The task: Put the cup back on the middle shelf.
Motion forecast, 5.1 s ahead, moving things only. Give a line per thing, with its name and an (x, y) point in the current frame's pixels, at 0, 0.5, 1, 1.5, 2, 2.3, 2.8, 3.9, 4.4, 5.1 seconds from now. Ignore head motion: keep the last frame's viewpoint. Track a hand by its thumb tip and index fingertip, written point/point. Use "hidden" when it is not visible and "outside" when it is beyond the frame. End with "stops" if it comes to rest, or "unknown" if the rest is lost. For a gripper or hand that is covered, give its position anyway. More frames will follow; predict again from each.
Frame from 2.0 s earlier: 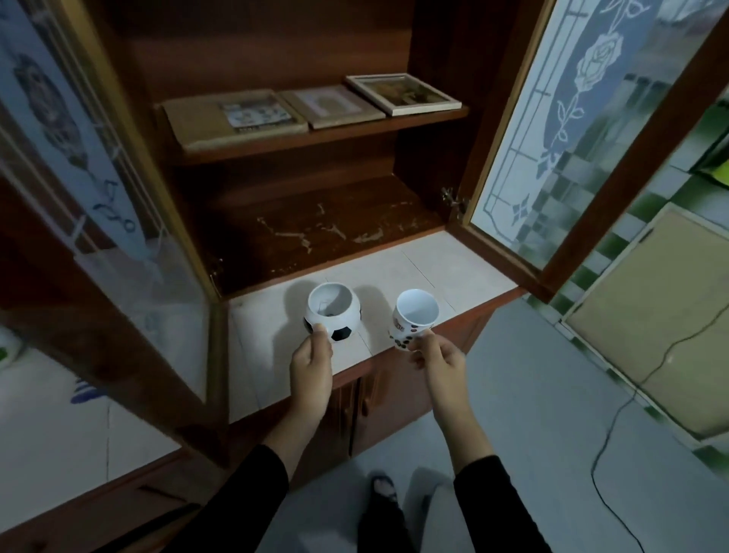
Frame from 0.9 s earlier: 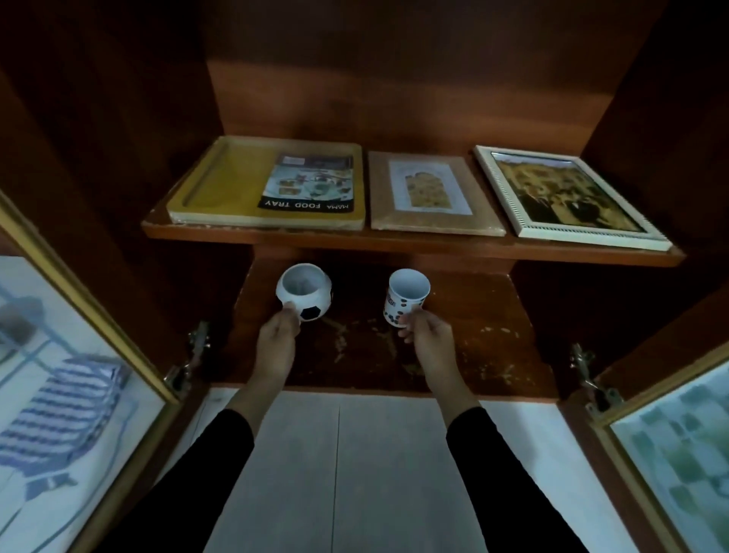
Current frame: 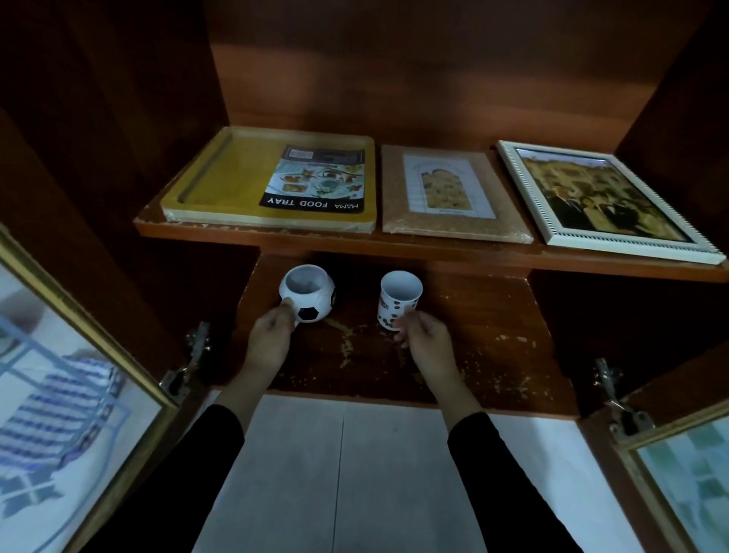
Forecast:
left hand: (289, 301)/(300, 324) (264, 289)/(265, 300) (300, 316)/(263, 294) (320, 311)/(268, 287) (319, 327)/(270, 300) (314, 369)/(299, 348) (276, 537)/(276, 496) outside outside outside
right hand: (409, 310)/(394, 327) (434, 300)/(428, 311) (396, 329)/(423, 313) (378, 312)/(417, 310) (372, 324)/(421, 314) (367, 366)/(399, 349) (305, 548)/(344, 492) outside outside outside

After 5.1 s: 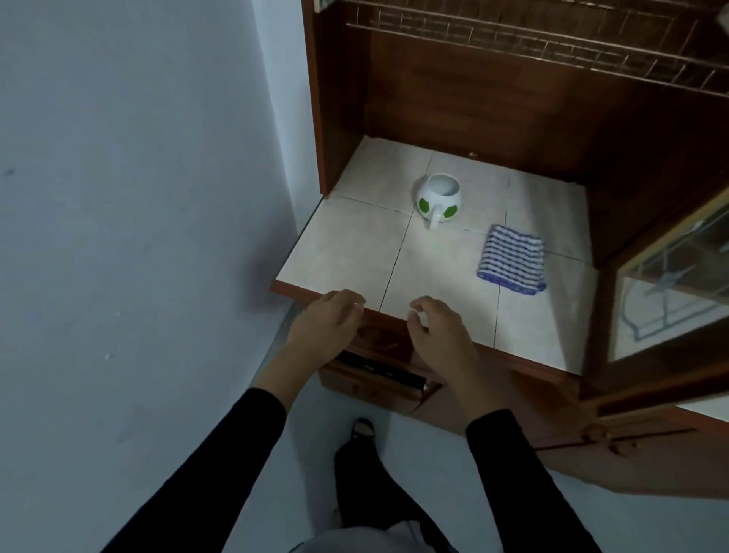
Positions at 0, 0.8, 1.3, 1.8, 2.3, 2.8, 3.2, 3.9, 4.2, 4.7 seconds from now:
round white mug with green soccer patches: (439, 198) (440, 197) (440, 194) (439, 193) (450, 246) (534, 383) outside outside outside outside
left hand: (357, 303)/(361, 302) (411, 190)/(419, 192) (422, 177)/(427, 177) (414, 182)/(422, 183) (419, 227)/(436, 227) (488, 344)/(509, 350) (646, 524)/(665, 542) outside outside outside
right hand: (411, 312)/(409, 306) (430, 210)/(436, 226) (444, 203)/(444, 221) (451, 198)/(446, 215) (468, 263)/(457, 278) (557, 425)/(534, 429) outside outside outside outside

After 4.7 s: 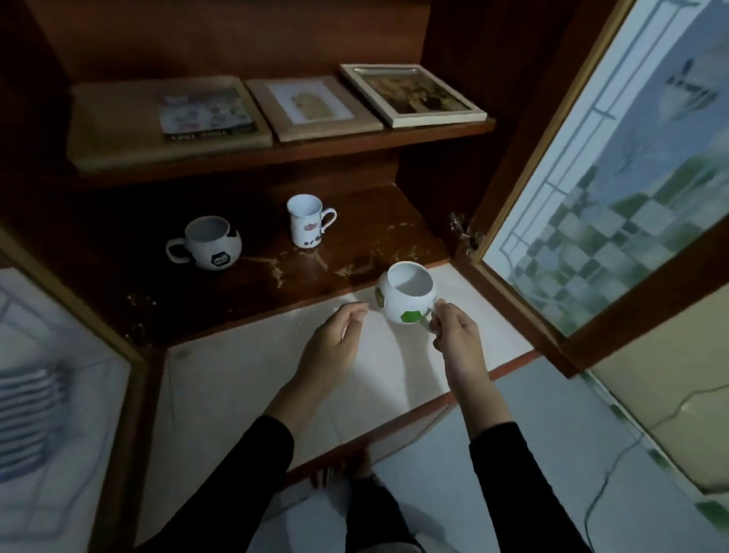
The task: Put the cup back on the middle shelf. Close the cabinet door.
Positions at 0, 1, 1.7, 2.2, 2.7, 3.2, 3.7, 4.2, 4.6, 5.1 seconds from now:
round white mug with green soccer patches: (407, 292) (384, 197) (378, 204) stops
left hand: (360, 314)/(371, 309) (372, 226)/(357, 207) (373, 231)/(353, 209) (361, 237)/(346, 215) (350, 237)/(333, 216) (347, 244)/(336, 229) (331, 297)/(327, 290) (310, 407)/(309, 394) (296, 448)/(297, 431) outside/(278, 536)
right hand: (439, 302)/(444, 326) (406, 200)/(412, 206) (401, 198)/(407, 200) (360, 220)/(395, 207) (363, 219)/(394, 200) (371, 226)/(399, 210) (369, 285)/(378, 281) (357, 406)/(369, 378) (357, 448)/(368, 415) outside/(371, 520)

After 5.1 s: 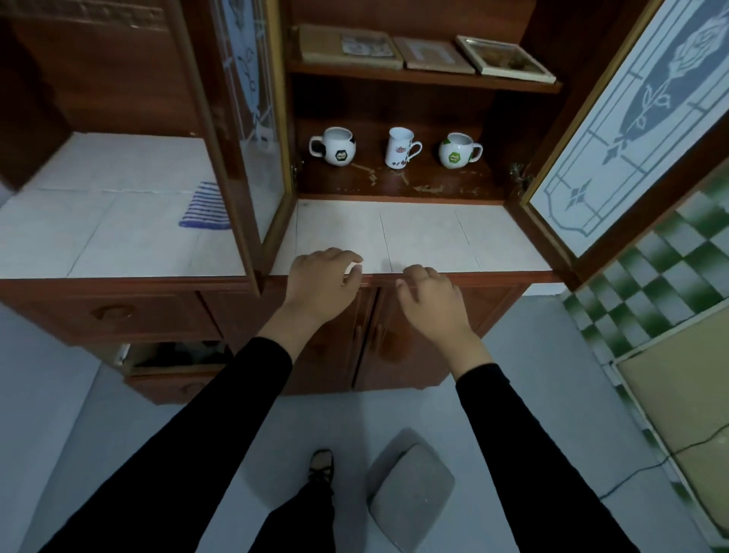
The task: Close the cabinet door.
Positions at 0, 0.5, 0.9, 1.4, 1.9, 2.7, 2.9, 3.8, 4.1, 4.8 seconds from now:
wooden cabinet door with rose-patterned glass: (241, 91) (241, 91) (241, 91) outside outside outside outside outside outside outside
left hand: (356, 263)/(357, 257) (208, 69)/(222, 49) outside outside outside outside outside outside outside (575, 20)/(567, 2)
right hand: (402, 281)/(406, 273) (345, 149)/(353, 141) outside outside outside outside outside outside outside (658, 19)/outside

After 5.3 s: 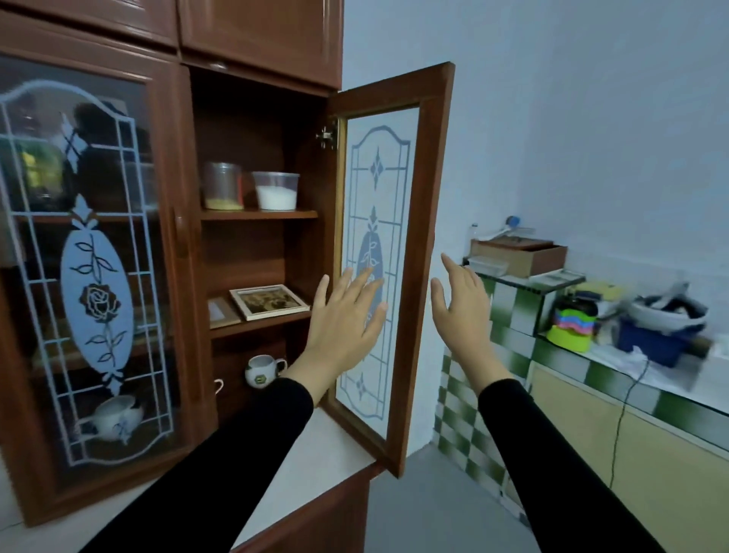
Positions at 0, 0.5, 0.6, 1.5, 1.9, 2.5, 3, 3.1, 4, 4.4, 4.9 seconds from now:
wooden cabinet door with rose-patterned glass: (375, 271) (375, 270) (372, 270) (291, 270) (282, 264) (283, 263) (235, 425) stops
left hand: (382, 302)/(380, 276) (434, 263)/(416, 228) (429, 261)/(412, 226) (252, 253)/(232, 216) (208, 250)/(186, 213) (197, 247)/(158, 210) (188, 280)/(170, 248) (188, 297)/(170, 268) outside outside outside
right hand: (437, 280)/(446, 259) (435, 251)/(434, 225) (430, 256)/(432, 226) (263, 262)/(273, 218) (216, 257)/(228, 214) (202, 259)/(222, 214) (206, 280)/(222, 243) (208, 293)/(223, 256) outside outside outside

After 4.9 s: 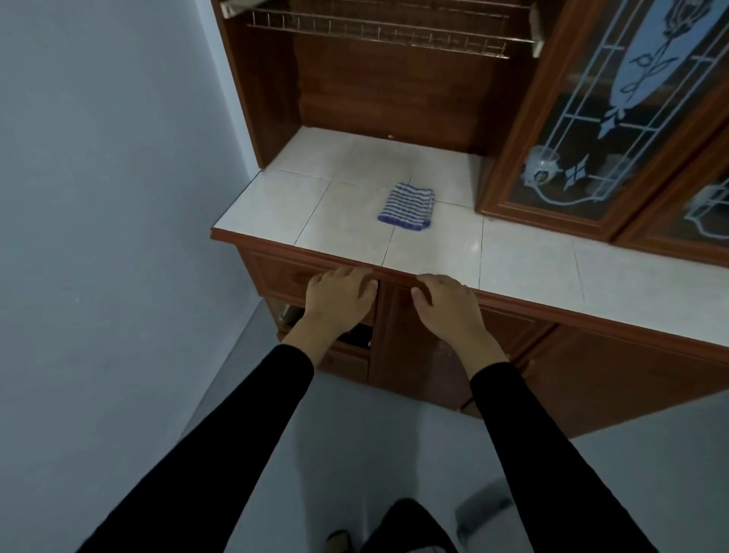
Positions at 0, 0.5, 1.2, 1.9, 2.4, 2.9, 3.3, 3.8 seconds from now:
blue and white checked cloth: (407, 206) (407, 206) (404, 202) (395, 186) (388, 187) (386, 189) (380, 183) (414, 177)
left hand: (371, 281)/(367, 269) (378, 215)/(377, 211) (396, 201)/(393, 181) (381, 174)/(369, 170) (382, 166)/(377, 165) (373, 166)/(371, 164) (370, 181)/(371, 174) (408, 173)/(410, 158)
right hand: (415, 287)/(420, 277) (413, 224)/(416, 222) (411, 203)/(412, 189) (412, 189)/(428, 185) (407, 180)/(407, 160) (407, 174)/(412, 172) (384, 175)/(394, 172) (419, 171)/(427, 170)

